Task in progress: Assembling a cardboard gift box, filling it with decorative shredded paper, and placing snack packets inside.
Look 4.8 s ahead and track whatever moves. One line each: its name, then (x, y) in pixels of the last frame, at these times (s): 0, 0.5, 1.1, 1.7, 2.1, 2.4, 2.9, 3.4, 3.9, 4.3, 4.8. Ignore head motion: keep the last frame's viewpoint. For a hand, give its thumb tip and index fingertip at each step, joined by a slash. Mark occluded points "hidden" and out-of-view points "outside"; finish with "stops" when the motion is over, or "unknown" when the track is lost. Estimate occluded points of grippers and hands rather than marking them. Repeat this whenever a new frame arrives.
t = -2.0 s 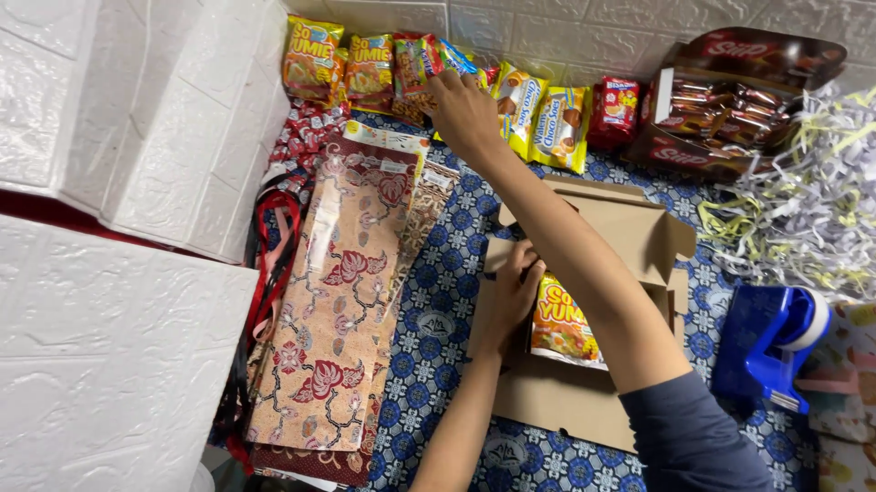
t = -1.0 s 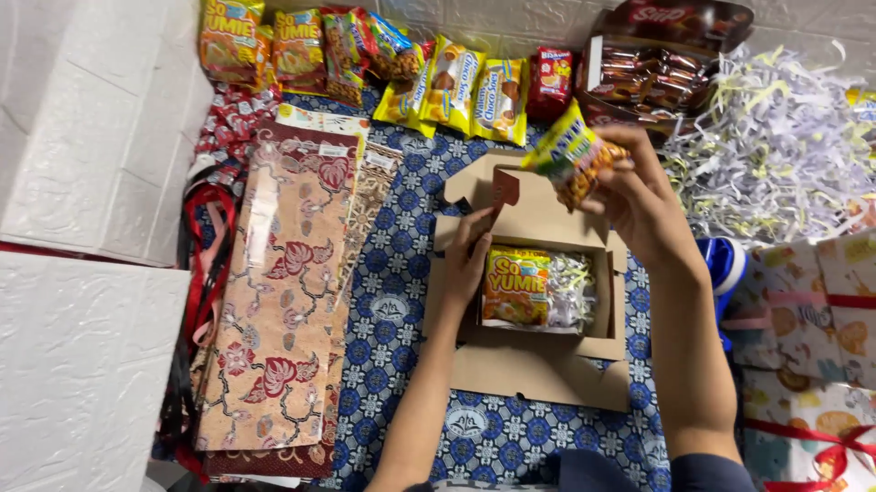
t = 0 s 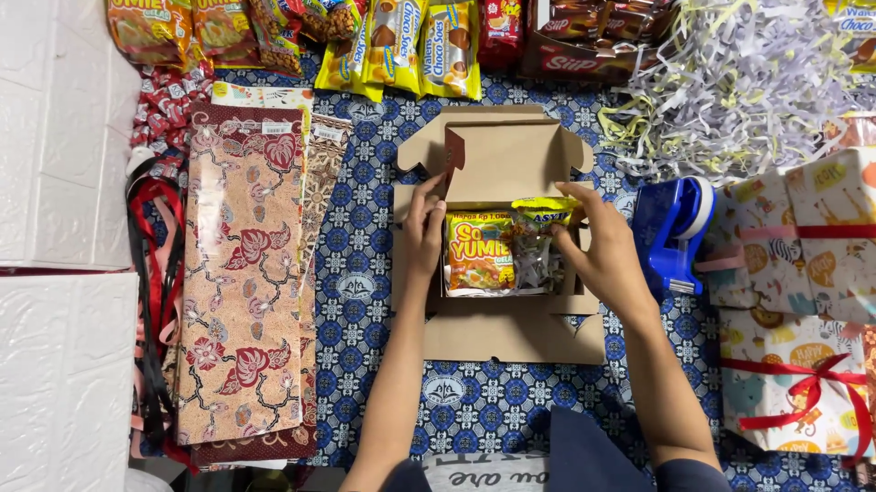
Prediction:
right hand: (553, 229)/(559, 184) (545, 236)/(535, 209) (534, 229)/(544, 207) (542, 243)/(552, 222) (531, 239)/(538, 233) (534, 240)/(539, 234) (536, 227)/(539, 213) (541, 222)/(548, 214) (577, 17)/outside (577, 12)/outside (575, 209)/(593, 158)

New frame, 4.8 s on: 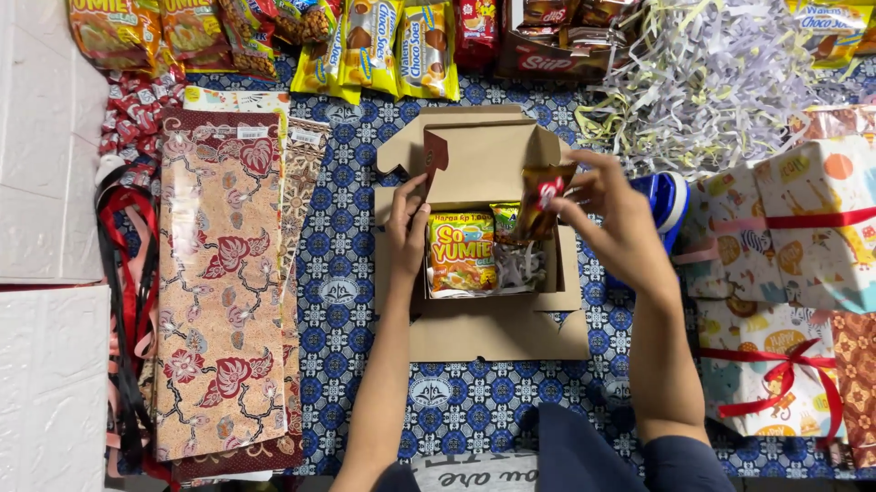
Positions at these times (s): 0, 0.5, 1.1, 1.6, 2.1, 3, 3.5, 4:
brown Siip snack packet: (545, 200) (519, 242) (521, 246) (519, 245) (521, 244) (523, 235) stops
red Biskuat snack packet: (476, 22) (476, 22) (476, 22) (476, 22) (476, 22) (476, 22) outside outside
right hand: (554, 205)/(570, 154) (534, 244)/(539, 214) (532, 248)/(543, 213) (516, 254)/(523, 215) (522, 257)/(527, 212) (502, 112)/(507, 90) (472, 8)/(483, 2) outside

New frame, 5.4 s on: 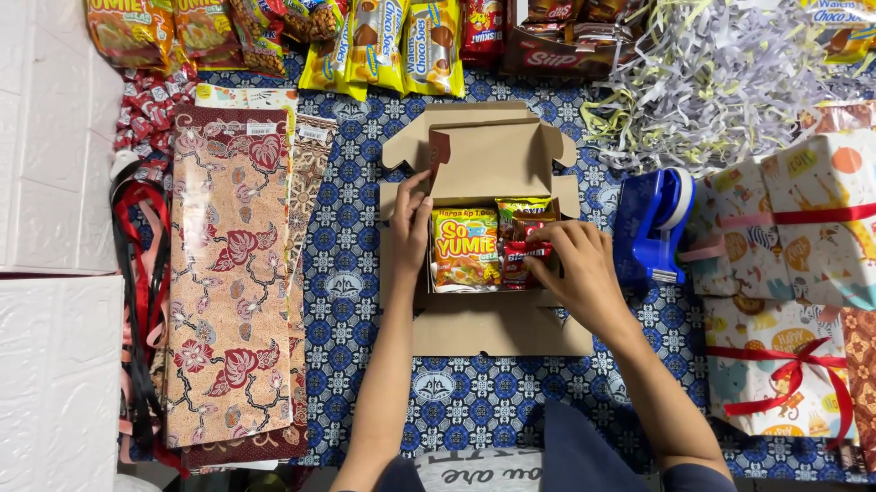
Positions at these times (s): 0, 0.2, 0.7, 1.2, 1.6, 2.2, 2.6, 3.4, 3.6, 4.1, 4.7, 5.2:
left hand: (427, 196)/(428, 171) (428, 197)/(429, 170) (425, 197)/(427, 169) (427, 185)/(430, 155) (423, 192)/(430, 156) (430, 214)/(426, 165) (420, 222)/(432, 179) (421, 232)/(442, 180) (422, 237)/(443, 181) (421, 242)/(445, 186) (438, 228)/(446, 174) (441, 219)/(441, 163)
right hand: (531, 261)/(535, 239) (529, 260)/(534, 238) (532, 255)/(540, 233) (557, 174)/(553, 146) (569, 186)/(554, 149) (556, 213)/(549, 160) (554, 224)/(546, 158) (553, 228)/(544, 169) (552, 232)/(541, 171) (554, 233)/(539, 173) (568, 196)/(571, 154) (561, 197)/(574, 159)

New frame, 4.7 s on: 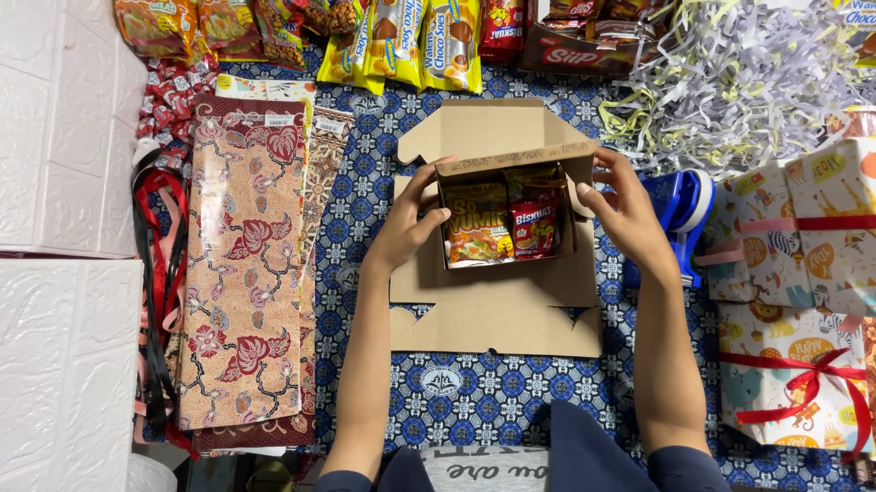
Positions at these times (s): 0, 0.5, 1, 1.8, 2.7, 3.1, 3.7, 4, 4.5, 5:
left hand: (451, 218)/(461, 164) (454, 209)/(457, 153) (455, 210)/(458, 153) (438, 217)/(456, 153) (434, 221)/(455, 157) (440, 218)/(459, 155) (436, 221)/(458, 159) (433, 223)/(460, 162) (424, 232)/(462, 174) (432, 250)/(459, 179)
right hand: (583, 190)/(588, 148) (576, 190)/(591, 153) (574, 194)/(578, 160) (569, 205)/(569, 165) (566, 211)/(567, 165) (568, 215)/(569, 170) (567, 215)/(564, 167) (566, 218)/(562, 166) (562, 230)/(554, 178) (560, 225)/(553, 173)

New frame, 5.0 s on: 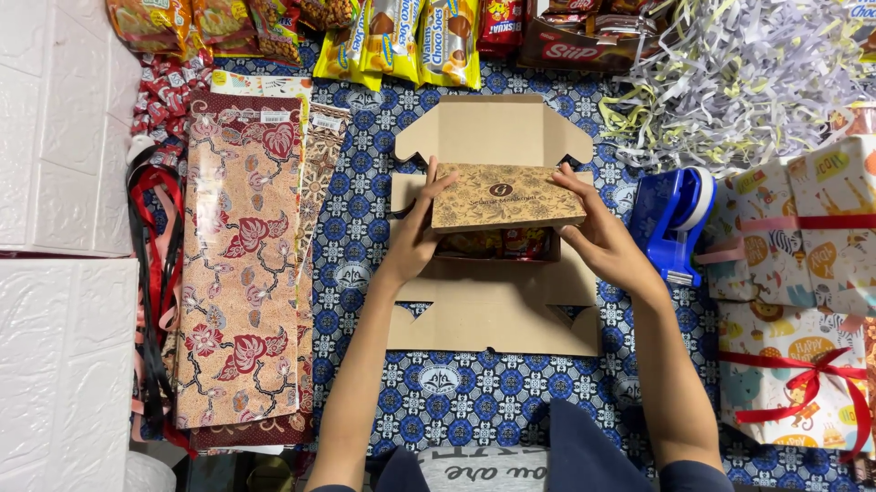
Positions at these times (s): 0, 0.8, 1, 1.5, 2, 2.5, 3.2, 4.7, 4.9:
left hand: (431, 249)/(458, 178) (442, 238)/(453, 180) (445, 228)/(453, 184) (438, 236)/(447, 191) (443, 246)/(454, 211) (447, 268)/(455, 224) (448, 271)/(469, 250) (481, 255)/(495, 244) (478, 257)/(490, 246)
right hand: (560, 225)/(553, 172) (569, 240)/(569, 180) (572, 241)/(567, 182) (566, 246)/(561, 183) (556, 243)/(548, 205) (546, 260)/(551, 214) (539, 276)/(531, 251) (520, 255)/(501, 244) (521, 257)/(504, 241)

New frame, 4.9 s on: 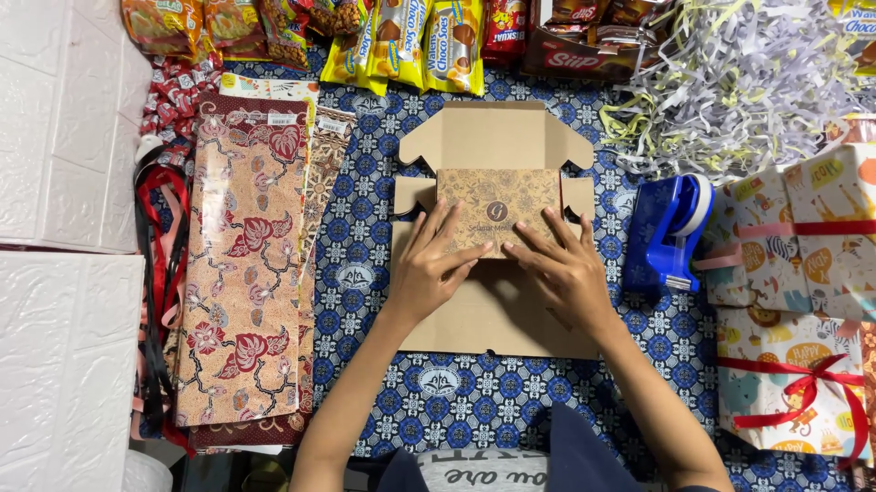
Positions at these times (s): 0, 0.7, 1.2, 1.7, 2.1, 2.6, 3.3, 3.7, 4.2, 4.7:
patterned cardboard gift box: (498, 215) (500, 212) (502, 205) (502, 108) stops
peach and maroon batik wrapping paper: (245, 258) (245, 258) (245, 258) (245, 258) (245, 258) (245, 258) (240, 259) (230, 266) (288, 244) (544, 276)
left hand: (477, 260)/(489, 250) (470, 228)/(474, 188) (455, 222)/(457, 181) (454, 116)/(459, 79) (456, 121)/(460, 88) (435, 130)/(413, 92) (294, 278)/(259, 255) (243, 285)/(238, 268) (233, 444)/(259, 398) (244, 414)/(279, 358)
right hand: (520, 260)/(503, 244) (533, 223)/(538, 179) (555, 217)/(556, 172) (550, 118)/(555, 77) (551, 121)/(553, 89) (570, 126)/(573, 94) (575, 148)/(574, 119) (579, 149)/(581, 122) (548, 149)/(585, 96) (730, 141)/(737, 147)

